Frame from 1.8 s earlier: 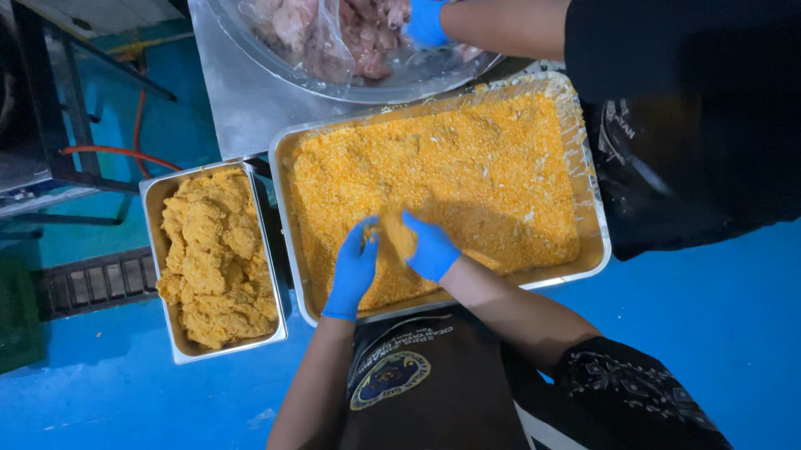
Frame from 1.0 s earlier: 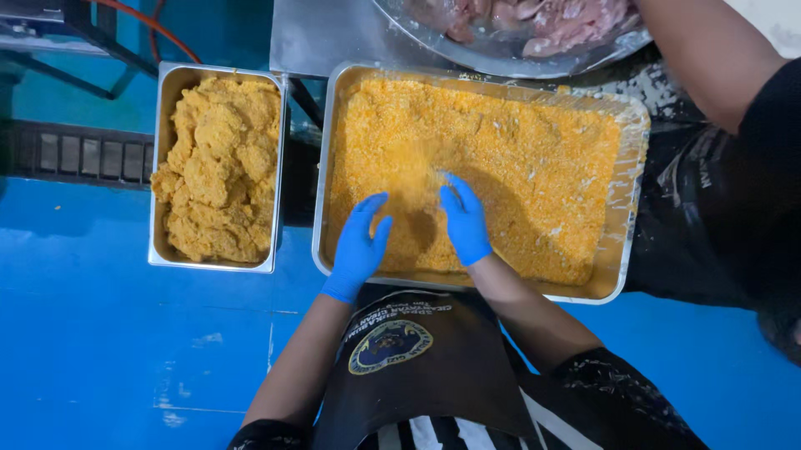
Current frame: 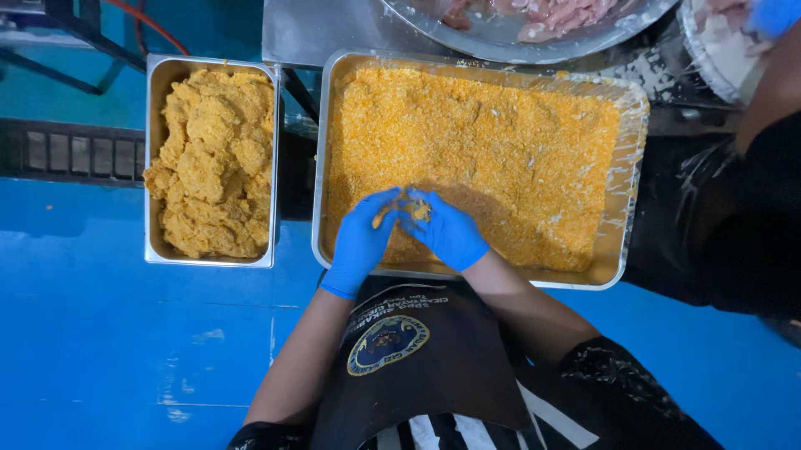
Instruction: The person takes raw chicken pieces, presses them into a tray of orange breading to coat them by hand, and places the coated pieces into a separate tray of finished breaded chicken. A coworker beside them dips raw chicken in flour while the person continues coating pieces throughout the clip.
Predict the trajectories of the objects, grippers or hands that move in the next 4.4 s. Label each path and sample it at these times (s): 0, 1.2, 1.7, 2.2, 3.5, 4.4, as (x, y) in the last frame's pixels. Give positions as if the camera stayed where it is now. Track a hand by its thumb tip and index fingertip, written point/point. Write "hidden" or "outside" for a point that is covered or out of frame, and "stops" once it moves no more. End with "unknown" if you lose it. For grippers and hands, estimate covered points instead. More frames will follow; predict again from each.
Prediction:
small breading clump: (416, 209) (555, 369) outside hidden hidden hidden
breaded chicken strip: hidden hidden hidden hidden (435, 156) (410, 166)
right hand: (433, 197)/(411, 193) (575, 363)/(565, 358) outside (552, 298)/(548, 294) (437, 154)/(436, 115) (421, 160)/(418, 144)

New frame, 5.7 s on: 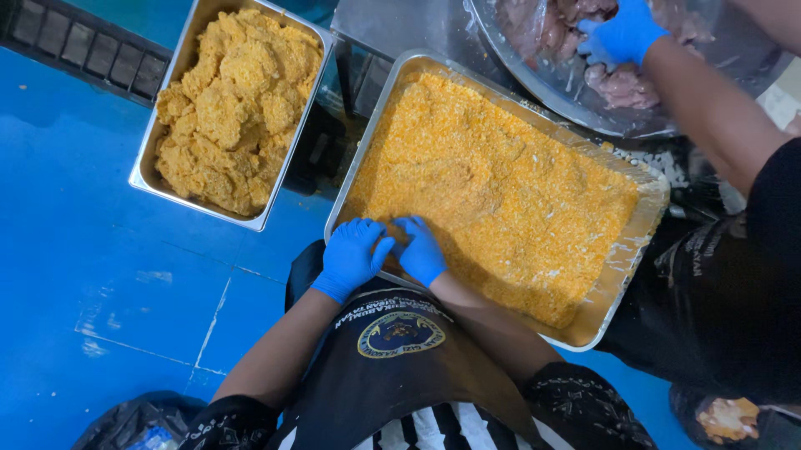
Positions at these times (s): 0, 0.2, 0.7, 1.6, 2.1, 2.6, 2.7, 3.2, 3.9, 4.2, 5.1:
breaded chicken strip: (451, 179) (451, 179) hidden hidden hidden (456, 158) (453, 165) (440, 152) (398, 190) (398, 190) hidden
left hand: (392, 242)/(382, 234) (392, 242)/(383, 235) (396, 242)/(384, 237) (395, 252)/(384, 248) (398, 254)/(382, 252) (402, 247)/(382, 248) (404, 246)/(384, 248) (406, 239)/(386, 242) (400, 248)/(382, 248) (396, 247)/(382, 247) (402, 246)/(391, 242)
right hand: (388, 234)/(391, 211) (406, 207)/(399, 195) (403, 200)/(440, 152) (377, 249)/(362, 216) (409, 234)/(403, 218) (438, 178)/(455, 155) (438, 182)/(451, 161) (448, 149)/(450, 132) (420, 256)/(427, 241) (431, 230)/(422, 220) (365, 210)/(379, 158)

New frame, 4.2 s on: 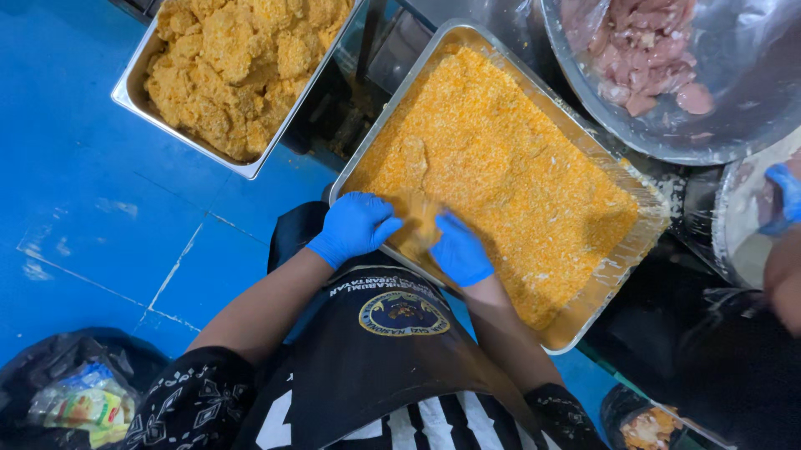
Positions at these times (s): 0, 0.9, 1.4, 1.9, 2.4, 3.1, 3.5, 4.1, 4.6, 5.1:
breaded chicken strip: (414, 165) hidden hidden hidden (429, 195) (468, 181) (258, 47) hidden hidden hidden
left hand: (400, 226)/(384, 223) (408, 226)/(395, 220) (410, 226)/(389, 222) (411, 223)/(390, 221) (417, 227)/(399, 223) (355, 201)/(358, 219) (242, 181)/(259, 199) (214, 192)/(233, 206) (371, 219)/(377, 208) (400, 227)/(408, 207)
right hand: (436, 215)/(429, 203) (375, 181)/(401, 129) (422, 191)/(431, 166) (417, 210)/(436, 175) (419, 203)/(437, 182) (466, 177)/(471, 170) (256, 29)/(262, 36) (217, 98)/(226, 85) (456, 209)/(460, 203) (474, 183)/(473, 177)

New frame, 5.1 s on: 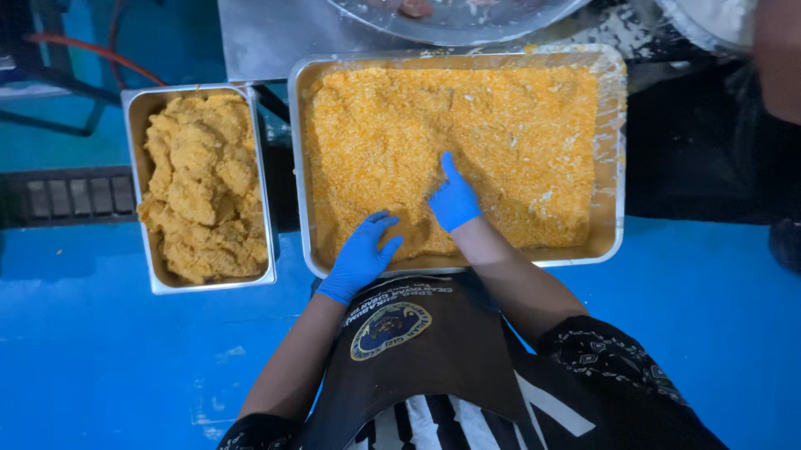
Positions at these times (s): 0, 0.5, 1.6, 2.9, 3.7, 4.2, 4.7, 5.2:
breaded chicken piece: hidden (444, 150) hidden (398, 164) (393, 169) (393, 169) (393, 169) (400, 169)
left hand: (398, 241)/(393, 219) (371, 237)/(363, 220) (378, 231)/(372, 235) (382, 235)/(373, 232) (381, 237)/(373, 232) (382, 238)/(378, 234) (384, 232)/(375, 238) (388, 231)/(381, 235)
right hand: (437, 157)/(430, 154) (427, 159)/(432, 141) (380, 218)/(371, 168) (397, 184)/(388, 162) (404, 184)/(405, 155) (378, 220)/(372, 167) (400, 180)/(408, 157) (387, 183)/(407, 168)

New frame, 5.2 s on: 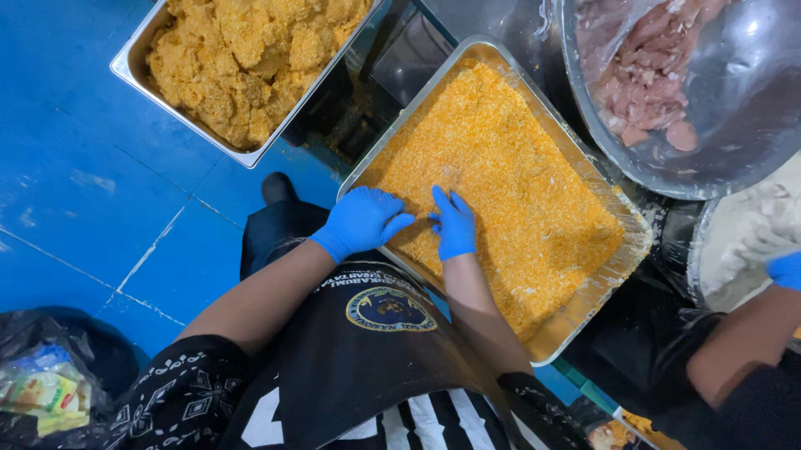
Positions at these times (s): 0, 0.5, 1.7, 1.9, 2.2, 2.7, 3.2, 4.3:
breaded chicken piece: (446, 180) (434, 201) (447, 196) (449, 195) (468, 225) (249, 86) (142, 44) hidden
left hand: (411, 222)/(397, 218) (401, 240)/(388, 233) (401, 241)/(387, 236) (402, 243)/(395, 239) (382, 228)/(388, 226) (238, 149)/(244, 156) (154, 157)/(171, 169) (393, 218)/(401, 206)
right hand: (431, 183)/(446, 182) (420, 226)/(449, 215) (423, 185)/(428, 194) (440, 216)/(442, 195) (483, 217)/(478, 207) (228, 69)/(231, 76) (113, 37)/(126, 39) (509, 266)/(512, 260)

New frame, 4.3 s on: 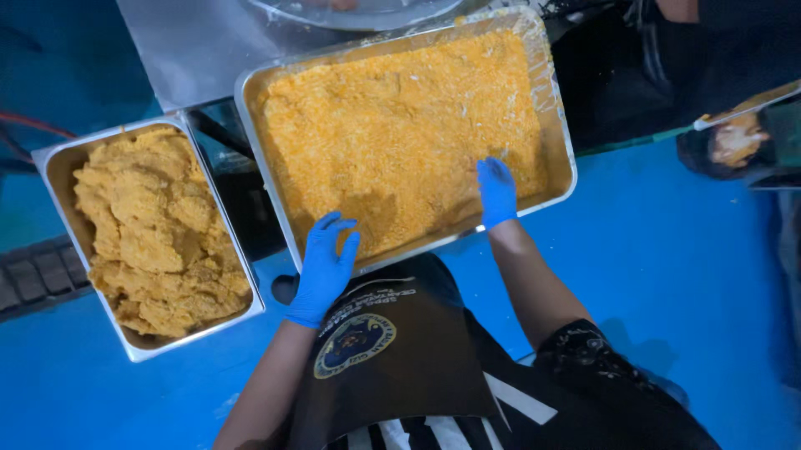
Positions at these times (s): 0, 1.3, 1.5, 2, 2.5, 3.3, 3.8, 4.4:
breaded chicken piece: hidden (305, 172) (305, 172) hidden hidden (360, 172) hidden hidden
left hand: (356, 238)/(351, 223) (352, 227)/(346, 219) (352, 226)/(347, 218) (351, 223)/(345, 217) (351, 225)/(346, 221) (361, 230)/(355, 239) stops
right hand: (477, 152)/(476, 144) (321, 161)/(314, 160) (298, 148)/(281, 119) (313, 163)/(280, 131) (352, 193)/(320, 171) (367, 197)/(371, 168) (337, 195)/(324, 147) (342, 219)/(316, 182)

